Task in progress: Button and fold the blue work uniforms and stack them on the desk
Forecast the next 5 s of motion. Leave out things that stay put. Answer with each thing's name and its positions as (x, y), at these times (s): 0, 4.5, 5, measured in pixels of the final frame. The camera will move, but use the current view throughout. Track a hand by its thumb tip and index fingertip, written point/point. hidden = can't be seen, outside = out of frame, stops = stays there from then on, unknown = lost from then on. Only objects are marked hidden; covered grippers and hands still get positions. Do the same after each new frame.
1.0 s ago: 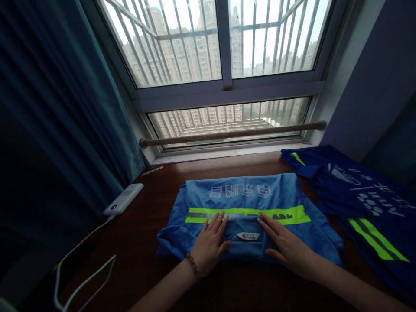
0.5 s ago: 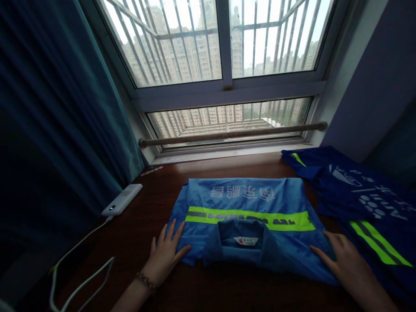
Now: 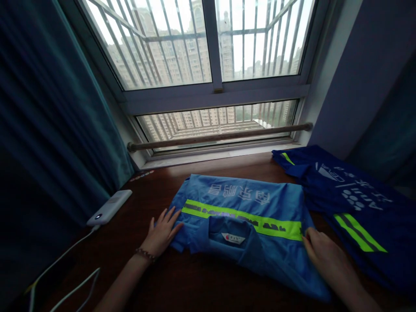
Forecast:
light blue work shirt with reflective stripe: (240, 218) (352, 183) (356, 181)
right hand: (304, 237)/(307, 246) (299, 156)/(301, 153) (290, 141)/(293, 139)

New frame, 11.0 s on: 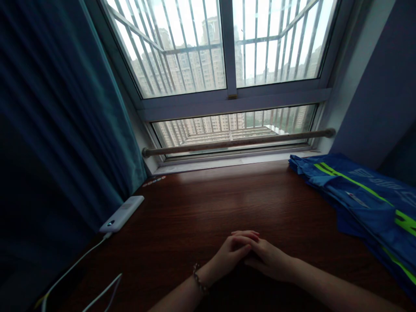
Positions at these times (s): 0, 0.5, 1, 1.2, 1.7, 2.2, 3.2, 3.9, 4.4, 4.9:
light blue work shirt with reflective stripe: (366, 196) (366, 196) (366, 196) (366, 196) (366, 196) (366, 196) (400, 210) (383, 278) (326, 283) (285, 280)

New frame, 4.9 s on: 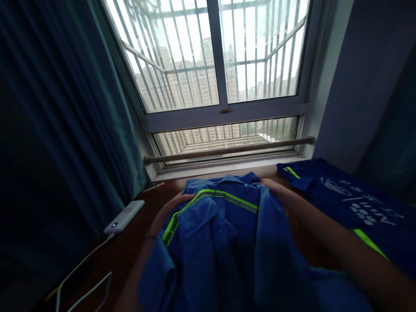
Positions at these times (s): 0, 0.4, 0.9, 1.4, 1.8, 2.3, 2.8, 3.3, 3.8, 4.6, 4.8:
light blue work shirt with reflective stripe: (256, 251) (228, 248) (237, 240) (234, 236) (234, 231) (234, 222) (232, 230) (234, 230) (234, 231) (233, 234) (232, 235)

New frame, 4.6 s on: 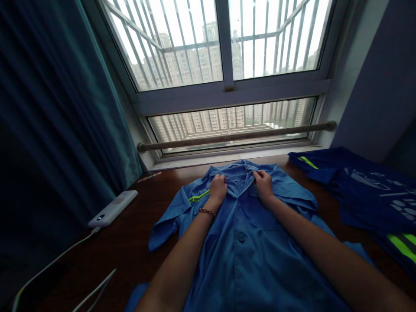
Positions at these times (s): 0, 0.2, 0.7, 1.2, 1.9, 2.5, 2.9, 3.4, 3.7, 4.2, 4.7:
light blue work shirt with reflective stripe: (241, 237) (240, 237) (238, 228) (238, 229) (238, 228) (238, 232) (238, 232) (238, 229) (239, 229) (241, 221) (241, 220)
left hand: (225, 184)/(228, 183) (229, 184)/(229, 184) (236, 192)/(231, 194) (236, 190)/(230, 194) (234, 190)/(232, 192) (234, 192)/(228, 192) (233, 189)/(231, 194) (237, 191)/(238, 194) (237, 191)/(241, 190) (245, 201)/(233, 202) (244, 213)/(236, 210)
right hand: (253, 172)/(252, 175) (255, 170)/(254, 173) (242, 178)/(241, 181) (236, 192)/(234, 193) (235, 194)/(232, 194) (232, 196)/(231, 199) (234, 195)/(234, 194) (238, 192)/(234, 179) (239, 191)/(238, 188) (242, 180)/(246, 181) (242, 181)/(244, 177)

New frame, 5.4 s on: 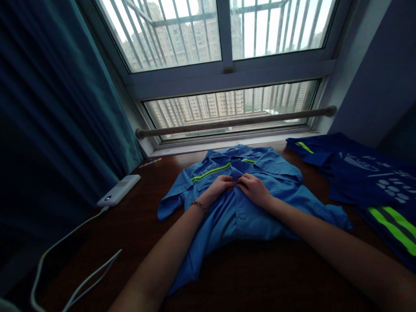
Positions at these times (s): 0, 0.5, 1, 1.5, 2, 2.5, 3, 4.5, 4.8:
left hand: (238, 184)/(238, 185) (238, 183)/(239, 185) (241, 180)/(240, 189) (247, 204)/(243, 194) (235, 176)/(235, 180) (238, 184)/(233, 187) (243, 174)/(245, 178) (241, 184)/(243, 187) (243, 188)/(245, 192)
right hand: (239, 185)/(237, 186) (240, 183)/(242, 186) (242, 183)/(244, 182) (255, 164)/(254, 169) (235, 196)/(234, 195) (235, 198)/(233, 200) (248, 177)/(244, 177) (242, 186)/(237, 179) (242, 188)/(240, 189)

